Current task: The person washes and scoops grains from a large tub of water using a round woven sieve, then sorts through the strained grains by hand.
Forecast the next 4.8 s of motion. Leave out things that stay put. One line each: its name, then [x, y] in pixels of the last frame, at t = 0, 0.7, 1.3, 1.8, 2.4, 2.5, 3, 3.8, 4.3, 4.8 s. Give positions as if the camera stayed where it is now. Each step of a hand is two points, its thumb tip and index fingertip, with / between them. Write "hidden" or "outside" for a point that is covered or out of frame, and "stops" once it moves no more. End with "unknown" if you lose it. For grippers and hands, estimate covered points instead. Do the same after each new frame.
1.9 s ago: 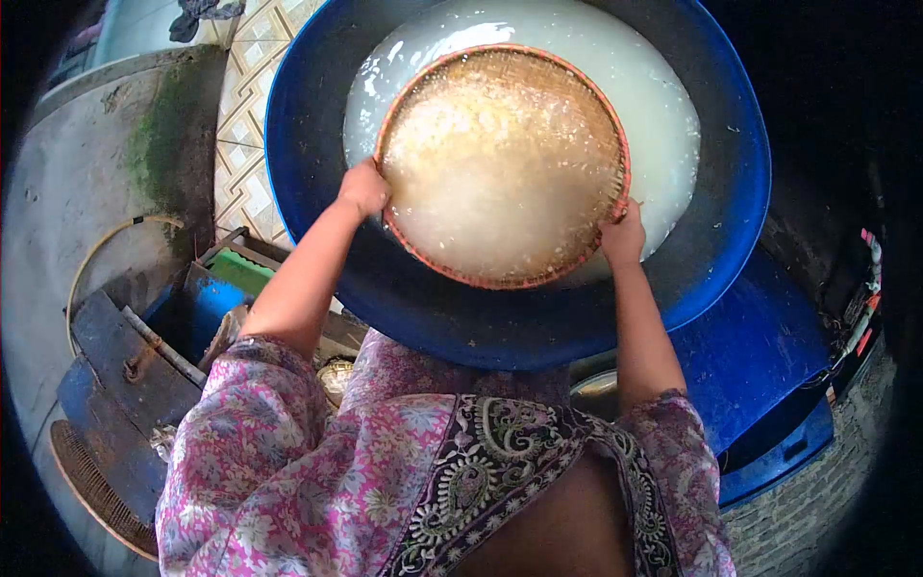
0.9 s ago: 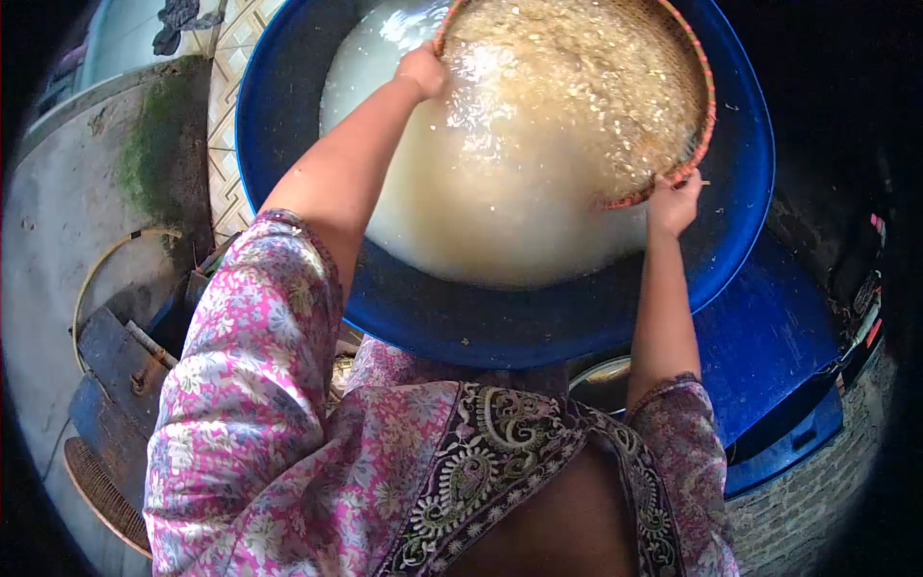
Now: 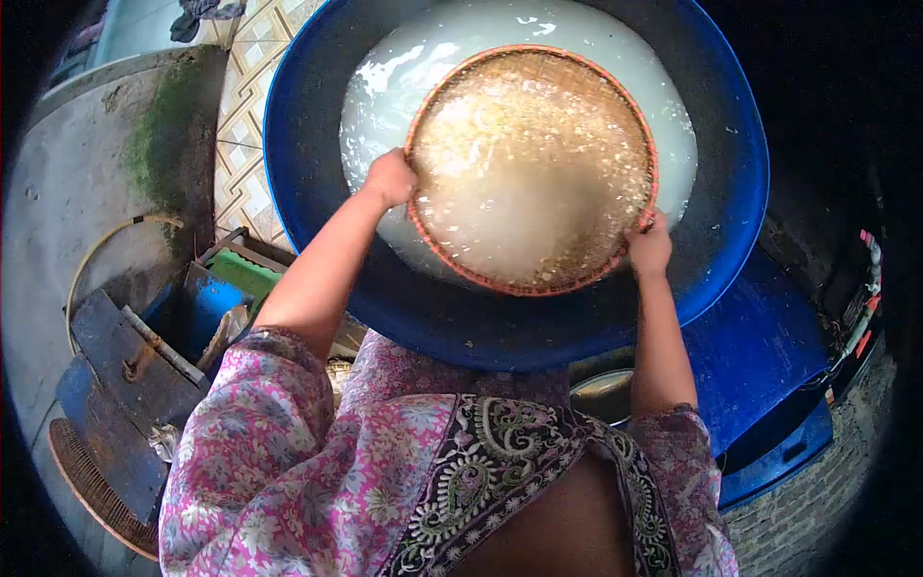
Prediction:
round woven sieve with grains: [531, 170] [612, 118] [499, 148] [559, 166] [606, 117] [579, 113] [499, 157] [619, 130] [540, 122] [515, 166]
left hand: [408, 171]/[407, 161] [491, 82]/[488, 71] [374, 139]/[373, 128] [442, 162]/[433, 156] [487, 76]/[482, 66] [457, 82]/[457, 69] [375, 149]/[376, 139] [504, 99]/[502, 87] [420, 96]/[418, 82] [394, 168]/[391, 157]
right hand: [630, 230]/[647, 209] [678, 206]/[703, 199] [593, 210]/[607, 198] [654, 229]/[669, 212] [674, 204]/[697, 195] [646, 198]/[674, 191] [592, 222]/[608, 208] [693, 221]/[715, 211] [618, 205]/[637, 193] [617, 230]/[630, 213]

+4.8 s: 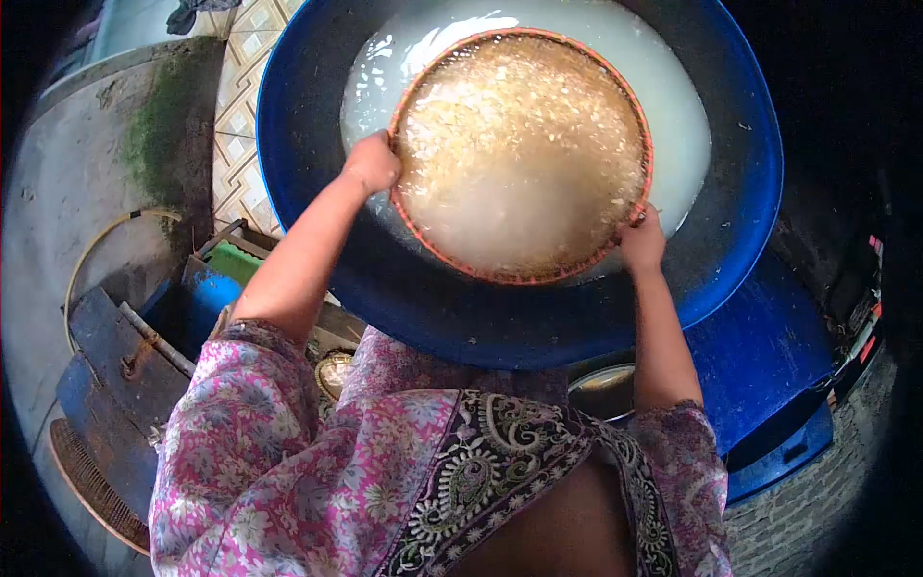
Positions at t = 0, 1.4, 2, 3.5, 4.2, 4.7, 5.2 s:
round woven sieve with grains: [519, 156] [506, 137] [605, 139] [589, 156] [579, 107] [512, 146] [600, 150]
left hand: [392, 157]/[390, 146] [375, 128]/[375, 119] [483, 127]/[479, 118] [467, 145]/[465, 137] [452, 67]/[449, 54] [376, 142]/[376, 132] [476, 138]/[473, 130]
right hand: [623, 224]/[637, 206] [605, 207]/[617, 191] [694, 222]/[713, 209] [681, 226]/[696, 210] [651, 195]/[670, 183] [612, 212]/[625, 195] [691, 220]/[706, 206]

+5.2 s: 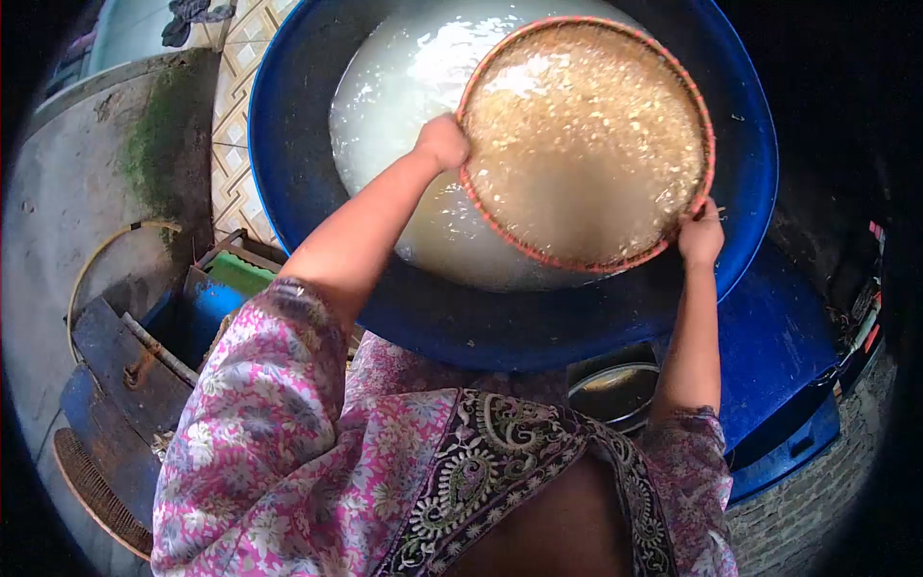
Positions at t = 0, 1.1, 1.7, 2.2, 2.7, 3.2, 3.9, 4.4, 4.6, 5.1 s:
round woven sieve with grains: [586, 144] [498, 145] [608, 135] [566, 92] [494, 146] [592, 157] [555, 106] [503, 156] [535, 168] [621, 119]
left hand: [461, 139]/[459, 132] [364, 149]/[364, 140] [486, 118]/[483, 111] [437, 58]/[434, 45] [359, 139]/[360, 131] [471, 145]/[467, 140] [430, 67]/[428, 57] [367, 150]/[367, 141] [406, 162]/[405, 157] [498, 84]/[494, 74]
right hand: [684, 211]/[698, 196] [605, 203]/[614, 188] [703, 217]/[716, 202] [640, 181]/[656, 170] [593, 212]/[605, 196] [685, 229]/[694, 215] [629, 195]/[643, 187] [602, 222]/[612, 204] [637, 234]/[646, 217] [698, 210]/[715, 201]

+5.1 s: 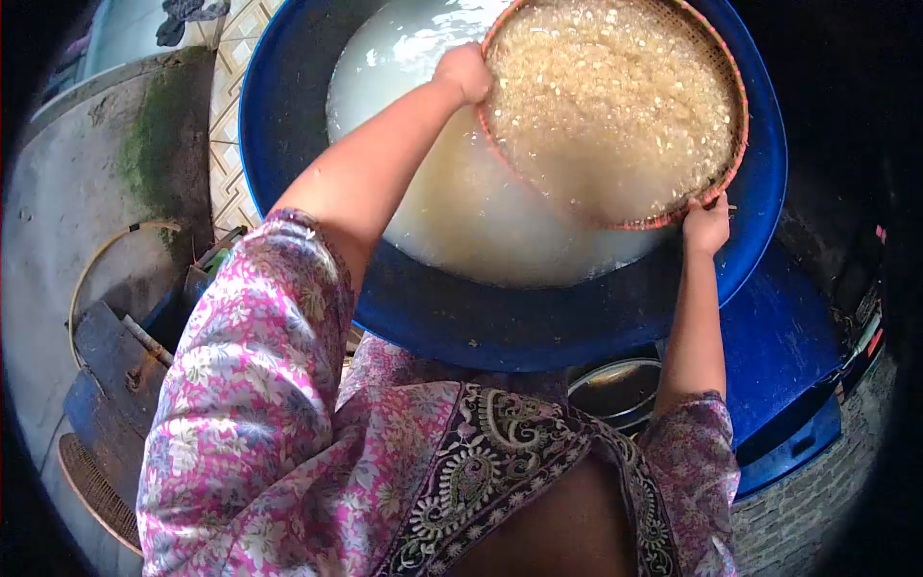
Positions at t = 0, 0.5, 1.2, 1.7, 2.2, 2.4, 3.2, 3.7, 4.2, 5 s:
round woven sieve with grains: [613, 104] [520, 106] [548, 155] [607, 95] [506, 124] [485, 145] [616, 101] [511, 125] [519, 168] [583, 102]
left hand: [481, 71]/[478, 62] [388, 83]/[387, 73] [418, 155]/[415, 148] [478, 60]/[471, 49] [376, 102]/[374, 92] [352, 140]/[354, 130] [486, 71]/[484, 60] [382, 103]/[381, 94] [387, 172]/[385, 163] [454, 56]/[454, 46]
right hand: [697, 200]/[716, 189] [612, 190]/[622, 178] [654, 222]/[662, 209] [686, 188]/[708, 180] [598, 199]/[609, 191] [589, 210]/[601, 198] [697, 197]/[716, 188] [602, 199]/[612, 193] [628, 228]/[638, 213] [656, 193]/[669, 187]

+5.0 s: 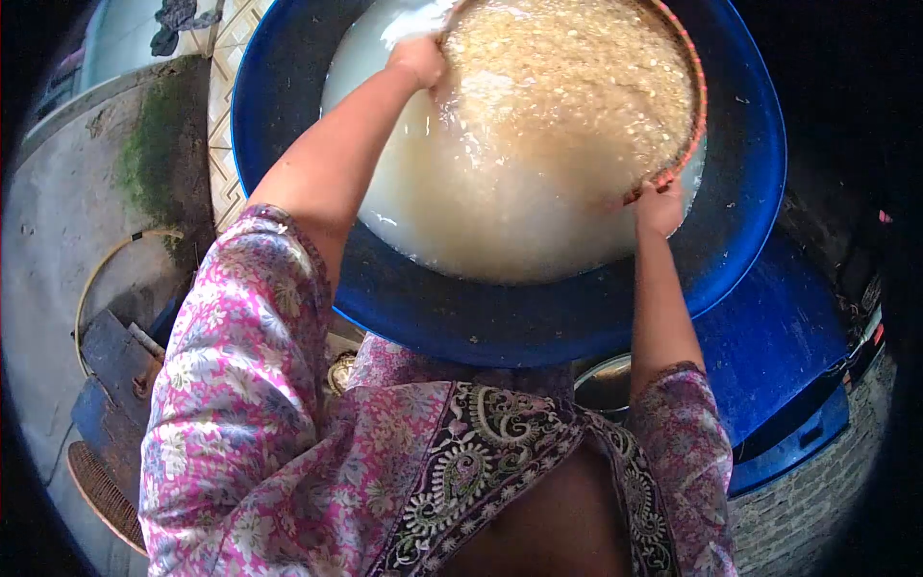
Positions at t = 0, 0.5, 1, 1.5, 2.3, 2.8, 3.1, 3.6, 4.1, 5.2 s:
round woven sieve with grains: [570, 94] [488, 142] [575, 142] [593, 94] [507, 165] [604, 108] [566, 91] [476, 136] [557, 149] [490, 141]
left hand: [439, 55]/[438, 46] [355, 146]/[355, 134] [447, 141]/[446, 136] [460, 63]/[460, 51] [377, 175]/[374, 167] [472, 92]/[471, 80] [429, 65]/[432, 51] [344, 146]/[344, 139] [432, 157]/[429, 150] [358, 151]/[358, 142]
right hand: [649, 183]/[662, 176] [594, 203]/[604, 192] [681, 205]/[690, 194] [676, 183]/[693, 174] [621, 221]/[630, 201] [695, 195]/[712, 185] [653, 171]/[672, 164] [592, 187]/[599, 180] [670, 207]/[678, 193] [605, 198]/[613, 185]

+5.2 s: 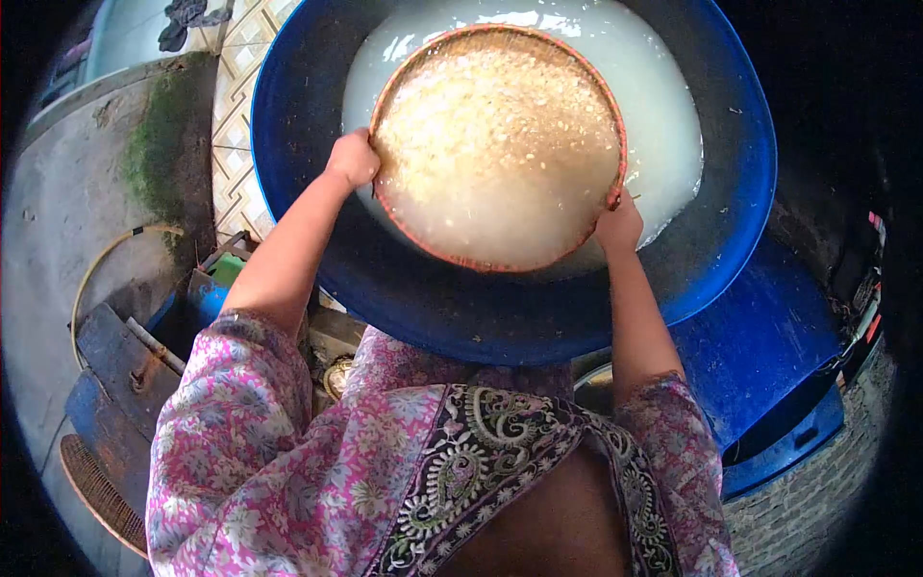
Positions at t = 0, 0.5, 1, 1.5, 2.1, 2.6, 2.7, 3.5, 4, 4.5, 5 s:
round woven sieve with grains: [498, 147] [573, 156] [594, 107] [513, 137] [553, 186] [597, 191] [587, 179] [667, 399] [824, 425] hidden outside
left hand: [370, 152]/[369, 143] [454, 155]/[450, 150] [470, 74]/[470, 62] [384, 134]/[381, 129] [383, 186]/[383, 168] [354, 160]/[355, 140] [334, 153]/[332, 137] [119, 232]/[141, 211] [291, 515]/[201, 422] outside outside
right hand: [605, 203]/[612, 192] [675, 217]/[685, 199] [674, 186]/[690, 178] [620, 195]/[627, 184] [691, 255]/[695, 226] [737, 264]/[741, 236] [747, 290]/[757, 251] [857, 404]/[863, 368] unknown

